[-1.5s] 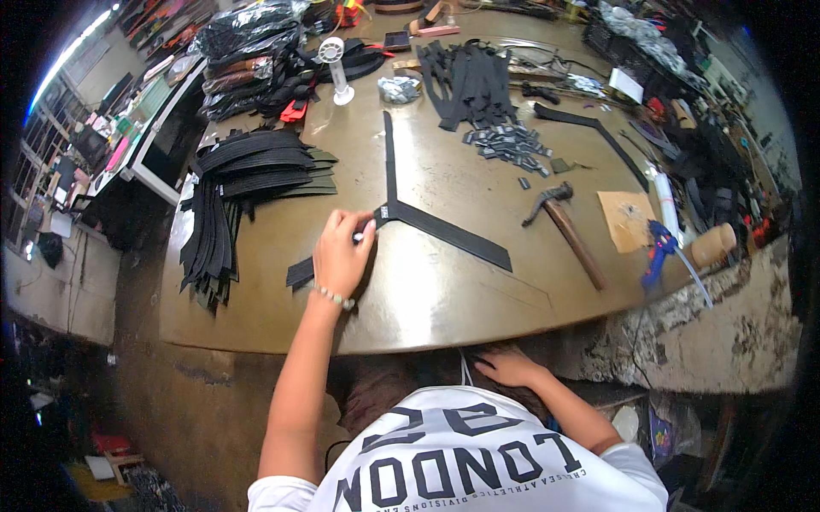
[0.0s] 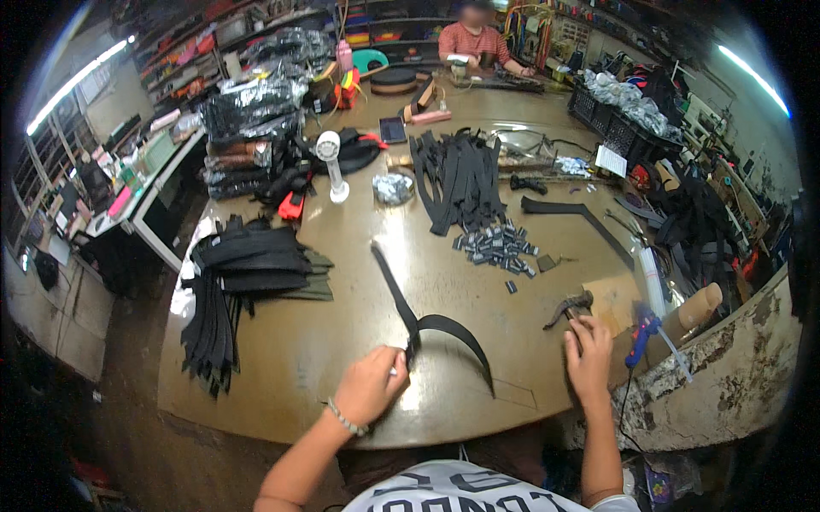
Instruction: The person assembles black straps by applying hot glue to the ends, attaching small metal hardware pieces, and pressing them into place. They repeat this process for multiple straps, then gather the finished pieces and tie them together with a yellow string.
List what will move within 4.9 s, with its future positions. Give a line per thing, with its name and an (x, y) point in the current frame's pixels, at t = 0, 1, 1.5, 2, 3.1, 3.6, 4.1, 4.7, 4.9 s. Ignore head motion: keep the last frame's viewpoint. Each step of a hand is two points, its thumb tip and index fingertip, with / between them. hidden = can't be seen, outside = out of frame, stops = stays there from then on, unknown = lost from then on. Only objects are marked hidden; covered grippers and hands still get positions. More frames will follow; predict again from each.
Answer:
black Y-shaped strap assembly: (414, 333) (431, 360) (435, 388) (415, 360) (419, 362) (425, 357) stops
blue hot glue gun: (644, 330) (644, 330) (644, 330) (644, 330) (644, 330) (644, 330) (649, 306) (470, 325) (468, 324)
bunch of small fabric labels: (393, 371) (431, 417) (398, 394) hidden hidden hidden hidden hidden hidden
left hand: (402, 361)/(397, 360) (450, 405)/(446, 408) (426, 388)/(421, 383) (404, 368)/(401, 355) (412, 371)/(419, 358) (408, 377)/(424, 355) (401, 380)/(407, 366) (413, 373)/(414, 362) (414, 372)/(416, 361)
right hand: (566, 332)/(572, 318) (418, 363)/(435, 377) (426, 392)/(442, 395) (433, 376)/(411, 344) (440, 404)/(425, 391) (603, 361)/(609, 364) (638, 302)/(651, 302) (469, 341)/(485, 318) (465, 341)/(482, 317)

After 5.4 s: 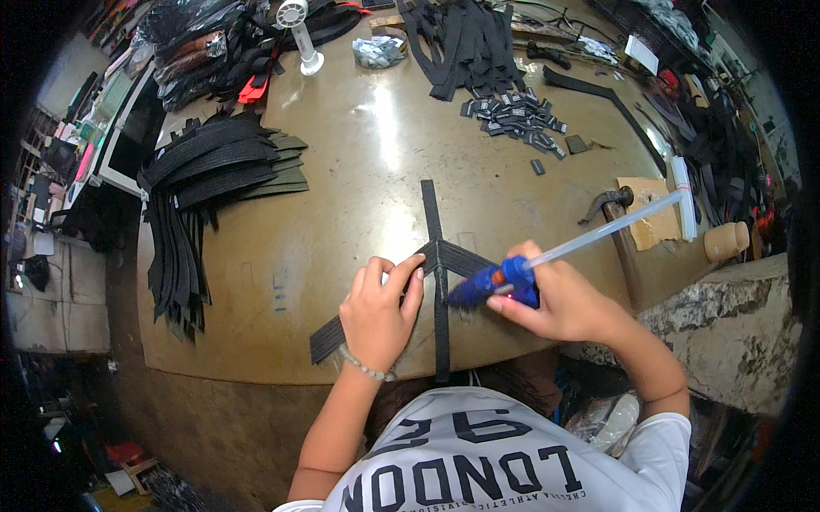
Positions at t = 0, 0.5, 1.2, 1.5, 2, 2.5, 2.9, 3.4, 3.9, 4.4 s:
blue hot glue gun: (500, 282) (684, 223) stops
bunch of small fabric labels: hidden (364, 291) (413, 327) (404, 327) (407, 328) (426, 335) (420, 326) (432, 320) (420, 325) hidden
small black and white label: hidden hidden (415, 309) (457, 320) (464, 314) (469, 305) (473, 310) (483, 303) (475, 310) (449, 266)
left hand: (417, 275)/(419, 260) (328, 259)/(348, 237) (374, 277)/(413, 261) (437, 323)/(437, 308) (446, 321)/(442, 309) (462, 317)/(457, 299) (459, 318)/(456, 309) (472, 309)/(470, 306) (465, 311)/(457, 306) (439, 269)/(428, 273)
right hand: (494, 307)/(506, 269) (672, 238)/(680, 257) (432, 325)/(433, 319) (475, 322)/(481, 322) (485, 320)/(493, 316) (466, 328)/(476, 311) (483, 319)/(481, 295) (505, 324)/(509, 291) (484, 321)/(474, 307) (457, 268)/(462, 275)

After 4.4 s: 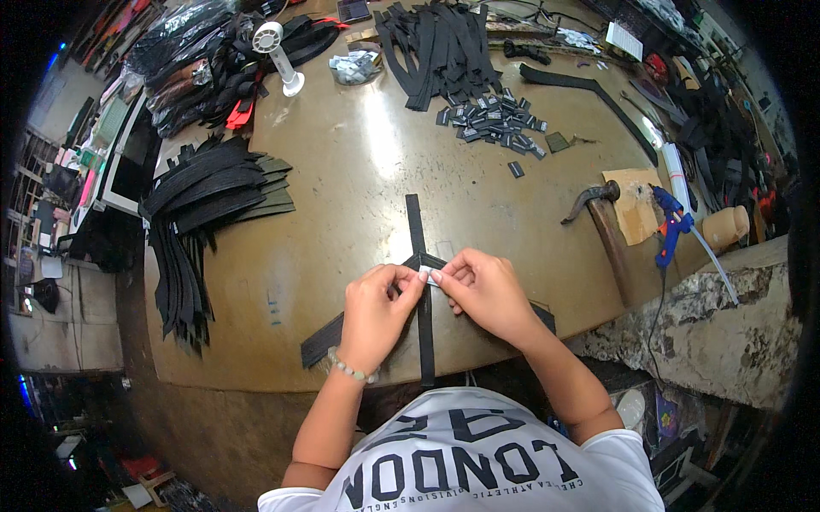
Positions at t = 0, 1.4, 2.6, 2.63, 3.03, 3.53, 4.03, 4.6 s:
black Y-shaped strap assembly: (422, 261) (423, 268) (419, 272) (418, 271) (406, 279) (420, 271) (429, 276) (152, 218)
claw hammer with wooden handle: (607, 236) (607, 236) (575, 242) (550, 255) (442, 282) (627, 249) (616, 256) (616, 256)
small black and white label: (430, 274) (428, 260) (436, 272) (436, 272) (434, 273) (431, 274) (444, 284) hidden
left hand: (421, 278)/(411, 282) (413, 277)/(403, 266) (386, 269)/(389, 254) (383, 269)/(386, 251) (373, 260)/(373, 246) (415, 272)/(402, 265) (386, 277)/(381, 274) (145, 235)/(142, 235)
right hand: (438, 276)/(445, 282) (434, 272)/(446, 270) (574, 251)/(567, 267) (547, 262)/(544, 273) (448, 302)/(470, 294) (628, 252)/(639, 249) (564, 334)/(568, 325) (530, 392)/(536, 391)

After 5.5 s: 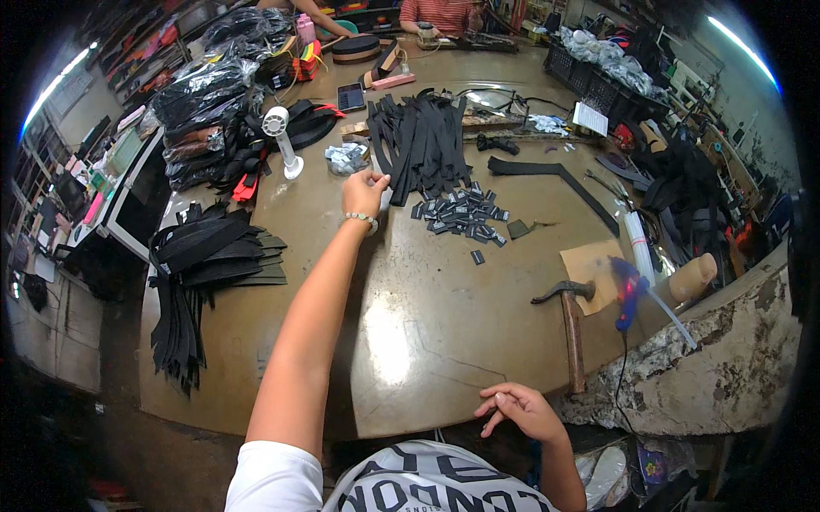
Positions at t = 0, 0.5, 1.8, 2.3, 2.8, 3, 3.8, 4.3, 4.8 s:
blue hot glue gun: (632, 287) (632, 287) (632, 287) (628, 268) (433, 326) (430, 325) (635, 286) stops
narrow black strap: (386, 179) (389, 188) (385, 319) stops
left hand: (390, 179)/(382, 181) (374, 224)/(372, 234) (404, 435)/(402, 423) (405, 435)/(404, 424) (406, 436)/(405, 426) (405, 438)/(404, 426) (397, 439)/(396, 430) (400, 440)/(398, 430) (403, 437)/(403, 426)
right hand: (499, 398)/(481, 393) (485, 380)/(463, 377) (457, 300)/(465, 295) (620, 281)/(637, 268) (439, 348)/(447, 299) (437, 342)/(442, 295) (625, 296)/(634, 303) (561, 175)/(568, 174) (570, 176)/(580, 168)

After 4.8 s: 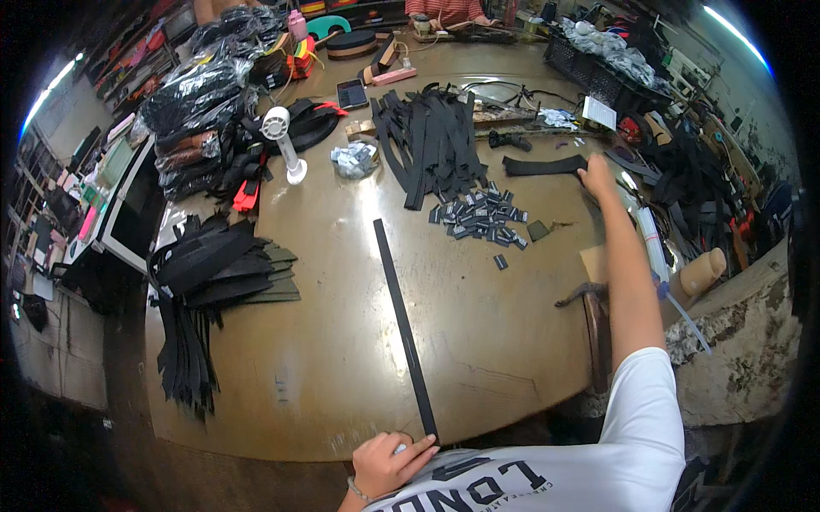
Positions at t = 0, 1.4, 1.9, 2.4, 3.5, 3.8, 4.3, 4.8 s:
blue hot glue gun: (661, 288) (661, 288) (661, 288) (653, 286) (453, 319) (457, 340) (603, 264) (636, 290)
wide black V-shaped strap: (579, 163) (412, 350) stops
left hand: (432, 448)/(432, 438) (434, 448)/(435, 437) (434, 434)/(427, 421) (402, 378)/(403, 363) (402, 377)/(397, 354) stops
right hand: (579, 170)/(589, 163) (428, 357)/(428, 343) (432, 364)/(417, 346) (635, 299)/(653, 306) (454, 336)/(468, 297) (458, 356)/(472, 320) (596, 284)/(598, 280) (528, 266)/(532, 265)

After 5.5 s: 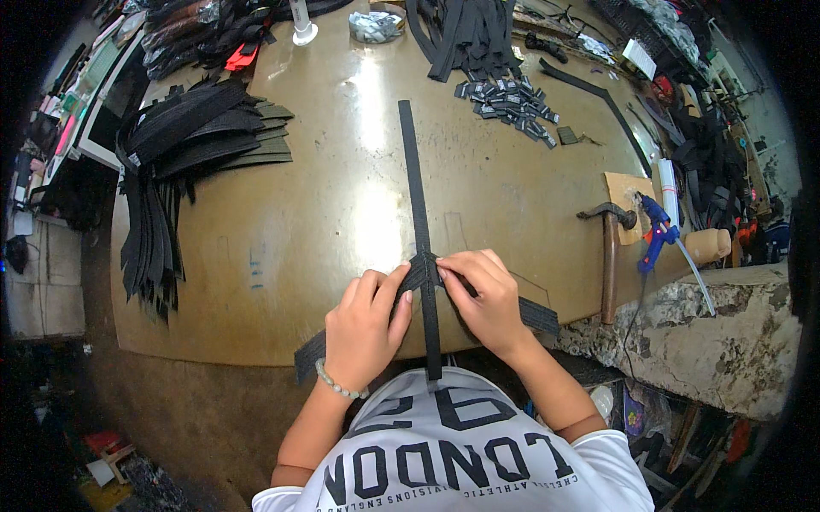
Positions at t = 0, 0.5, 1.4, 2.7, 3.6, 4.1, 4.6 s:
claw hammer with wooden handle: (610, 256) (610, 256) (610, 256) (610, 256) (621, 236) (468, 305) (593, 235)
narrow black strap: (422, 241) (422, 244) (418, 220) (415, 215) (419, 217) (416, 210) (418, 206)
left hand: (405, 300)/(406, 272) (419, 351)/(432, 318) (422, 280)/(404, 259) (423, 281)/(422, 248) (404, 276)/(402, 253) (384, 284)/(381, 273) (409, 286)/(395, 279)
right hand: (448, 273)/(444, 263) (438, 273)/(438, 263) (425, 262)/(427, 234) (467, 294)/(441, 273) (606, 236)/(604, 241) (461, 298)/(484, 287) (577, 235)/(589, 214)

